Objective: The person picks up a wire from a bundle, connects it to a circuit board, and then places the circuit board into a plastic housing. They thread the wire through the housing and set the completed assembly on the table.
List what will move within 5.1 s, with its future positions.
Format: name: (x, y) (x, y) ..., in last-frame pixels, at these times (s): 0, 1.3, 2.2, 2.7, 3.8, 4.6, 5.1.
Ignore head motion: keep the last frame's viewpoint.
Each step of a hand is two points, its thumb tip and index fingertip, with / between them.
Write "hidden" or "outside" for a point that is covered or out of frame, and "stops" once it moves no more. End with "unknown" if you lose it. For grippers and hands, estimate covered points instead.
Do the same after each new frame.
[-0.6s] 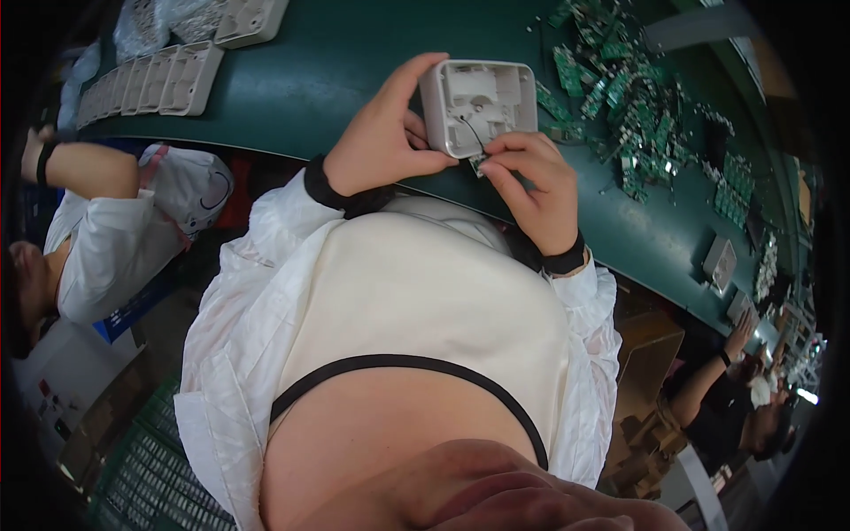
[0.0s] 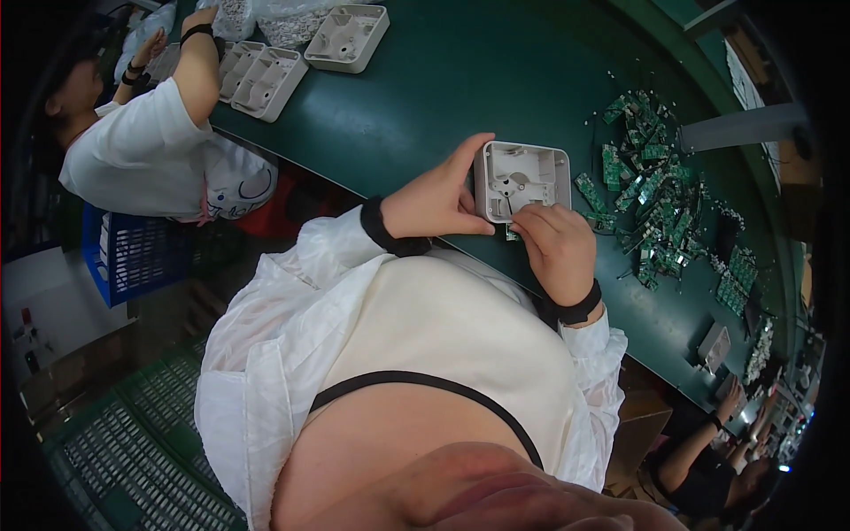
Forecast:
white plastic housing: (523, 182) (703, 332) (710, 345) stops
white plastic housing: (347, 37) (485, 103) (532, 185) (526, 189) (539, 191) stops
green circuit board with black wire: (513, 232) hidden (702, 370) stops
green circuit board with black wire: hidden (586, 217) (586, 217) (579, 207) (596, 186) (571, 184) (565, 173)
left hand: (486, 229)/(492, 139) (438, 132)/(434, 126) (475, 216)/(479, 209) (465, 213)/(482, 193) (490, 223)/(504, 138) (500, 231)/(514, 145) (498, 227)/(514, 144)
right hand: (521, 230)/(520, 220) (693, 356)/(696, 350) (605, 226)/(593, 224) (592, 209)/(584, 217) (559, 217)/(563, 211) (533, 208)/(534, 201) (569, 194)/(583, 180)

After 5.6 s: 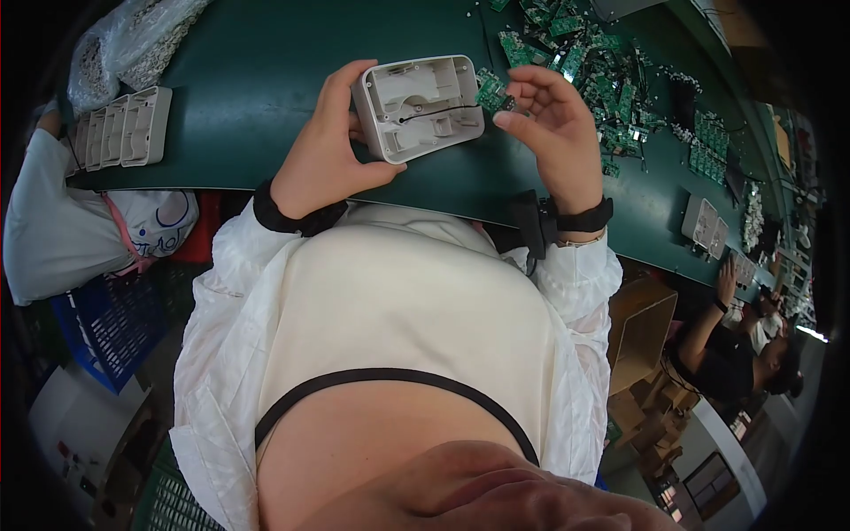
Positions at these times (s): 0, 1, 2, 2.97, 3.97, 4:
white plastic housing: (420, 108) (432, 120) (420, 115) (672, 199) (707, 228) (708, 227)
green circuit board with black wire: (491, 92) (433, 170) (428, 172) (655, 227) (700, 250) (702, 249)
left hand: (394, 164)/(372, 68) (401, 175)/(391, 74) (392, 169)/(371, 69) (350, 120)/(321, 49) (374, 145)/(368, 73) (375, 145)/(370, 74)
right hand: (504, 107)/(509, 83) (453, 183)/(450, 173) (418, 170)/(424, 155) (659, 227)/(662, 221) (702, 244)/(704, 241) (704, 245)/(705, 242)

